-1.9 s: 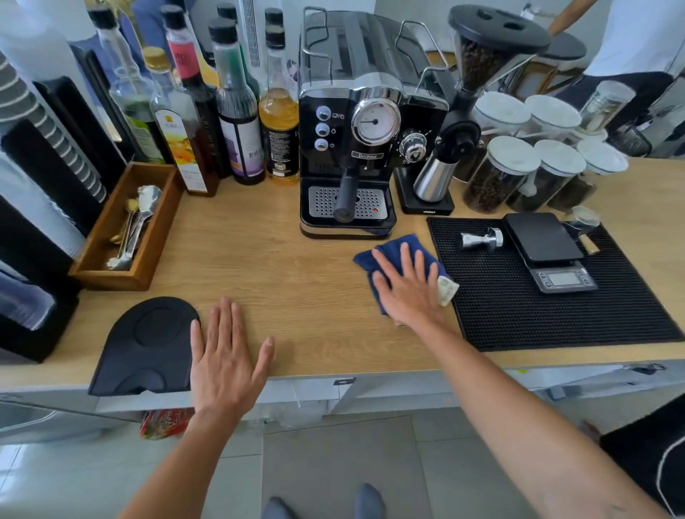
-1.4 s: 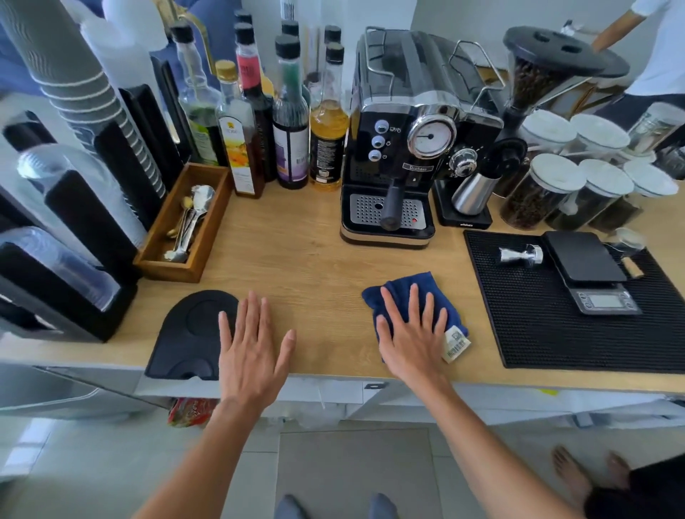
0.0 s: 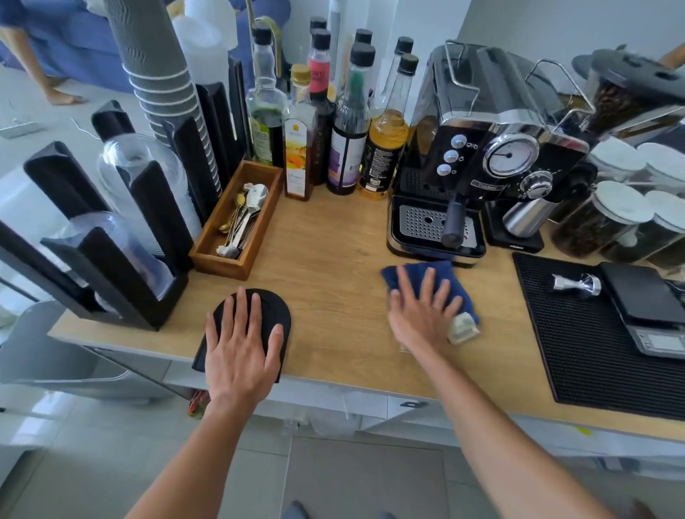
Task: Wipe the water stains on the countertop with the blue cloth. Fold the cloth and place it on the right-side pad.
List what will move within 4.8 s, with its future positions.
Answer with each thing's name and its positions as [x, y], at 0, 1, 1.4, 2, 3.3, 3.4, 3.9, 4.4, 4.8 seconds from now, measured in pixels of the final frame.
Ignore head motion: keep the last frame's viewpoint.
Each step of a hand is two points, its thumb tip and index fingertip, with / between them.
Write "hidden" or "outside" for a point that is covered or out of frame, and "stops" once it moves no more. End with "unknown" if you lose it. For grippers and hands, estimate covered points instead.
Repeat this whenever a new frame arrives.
blue cloth: [431, 297] [474, 314] [334, 283] [338, 222] [446, 352] [447, 352] [443, 367] [442, 365] [471, 363]
left hand: [275, 324]/[251, 294] [271, 327]/[249, 296] [270, 327]/[246, 297] [270, 328]/[247, 297] [338, 325]/[313, 292] [376, 327]/[354, 296] [417, 336]/[397, 327] [403, 331]/[391, 323] [438, 320]/[430, 319]
right hand: [397, 288]/[406, 265] [443, 307]/[450, 284] [305, 284]/[304, 259] [314, 221]/[315, 207] [420, 360]/[422, 332] [420, 363]/[423, 335] [460, 320]/[456, 293] [453, 319]/[455, 310] [502, 321]/[508, 319]

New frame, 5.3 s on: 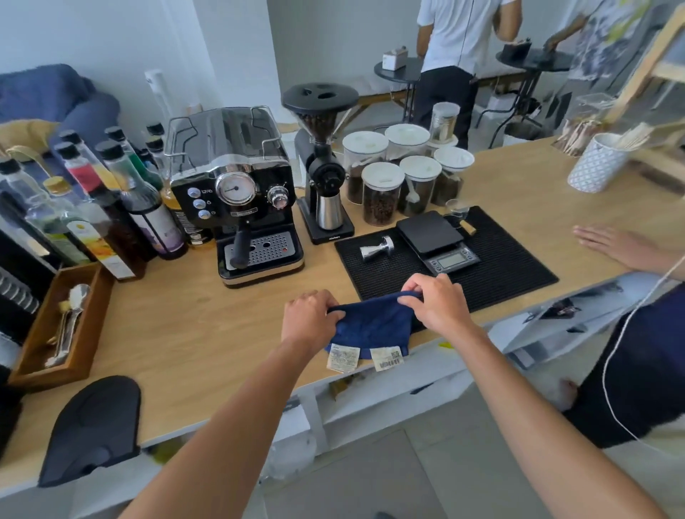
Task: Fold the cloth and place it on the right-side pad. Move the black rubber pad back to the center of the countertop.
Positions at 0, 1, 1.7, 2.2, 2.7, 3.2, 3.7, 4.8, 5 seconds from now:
blue cloth: [371, 329] [409, 307] stops
black rubber tamping pad: [94, 429] [94, 429] [94, 429] [94, 429] [94, 429] [101, 426] [105, 424] [233, 380] [246, 376]
left hand: [340, 307]/[336, 306] [373, 281]/[364, 279] [353, 302]/[331, 279] [222, 365]/[190, 344] [98, 449]/[52, 425] [79, 472]/[39, 433] [85, 465]/[51, 427] [223, 417]/[199, 402] [235, 407]/[211, 397]
right hand: [399, 294]/[405, 292] [421, 267]/[426, 269] [365, 279]/[373, 268] [240, 346]/[252, 317] [116, 433]/[133, 381] [87, 474]/[101, 404] [99, 464]/[111, 403] [239, 414]/[249, 367] [254, 411]/[263, 364]

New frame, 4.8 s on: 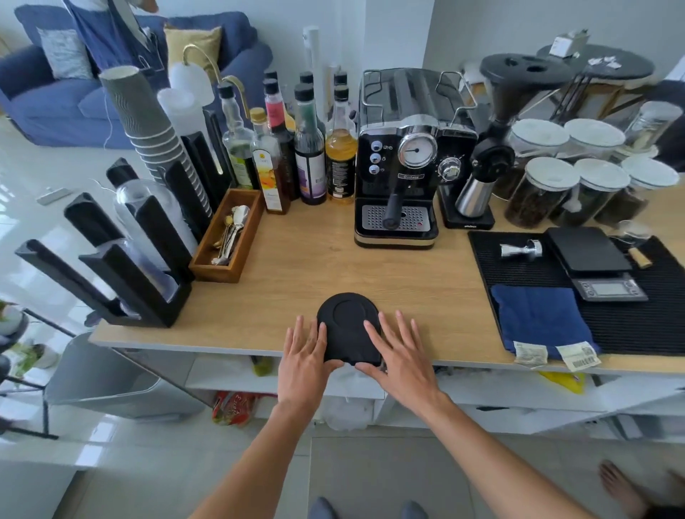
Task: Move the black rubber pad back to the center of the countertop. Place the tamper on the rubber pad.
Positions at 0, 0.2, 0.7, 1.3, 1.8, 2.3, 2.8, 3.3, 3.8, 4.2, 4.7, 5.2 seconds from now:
black rubber tamping pad: [349, 329] [360, 329] [381, 331] [397, 331] stops
silver metal tamper: [521, 250] [521, 250] [521, 250] [521, 250] [521, 250] [521, 250] [521, 250] [511, 247] [501, 244] [441, 268] [407, 305] [401, 307]
left hand: [342, 357]/[318, 336] [354, 353]/[329, 336] [379, 359]/[354, 337] [398, 351]/[369, 339] [401, 356]/[370, 337] [367, 325]/[349, 299] [361, 327]/[349, 303] stops
right hand: [356, 361]/[368, 323] [370, 363]/[381, 324] [396, 361]/[406, 327] [413, 364]/[424, 329] [413, 364]/[423, 328] [442, 319]/[452, 297] [486, 260]/[490, 233] [516, 261]/[499, 235] [512, 261]/[503, 239] [440, 277]/[446, 256] [404, 315]/[411, 290] [399, 316]/[403, 290]

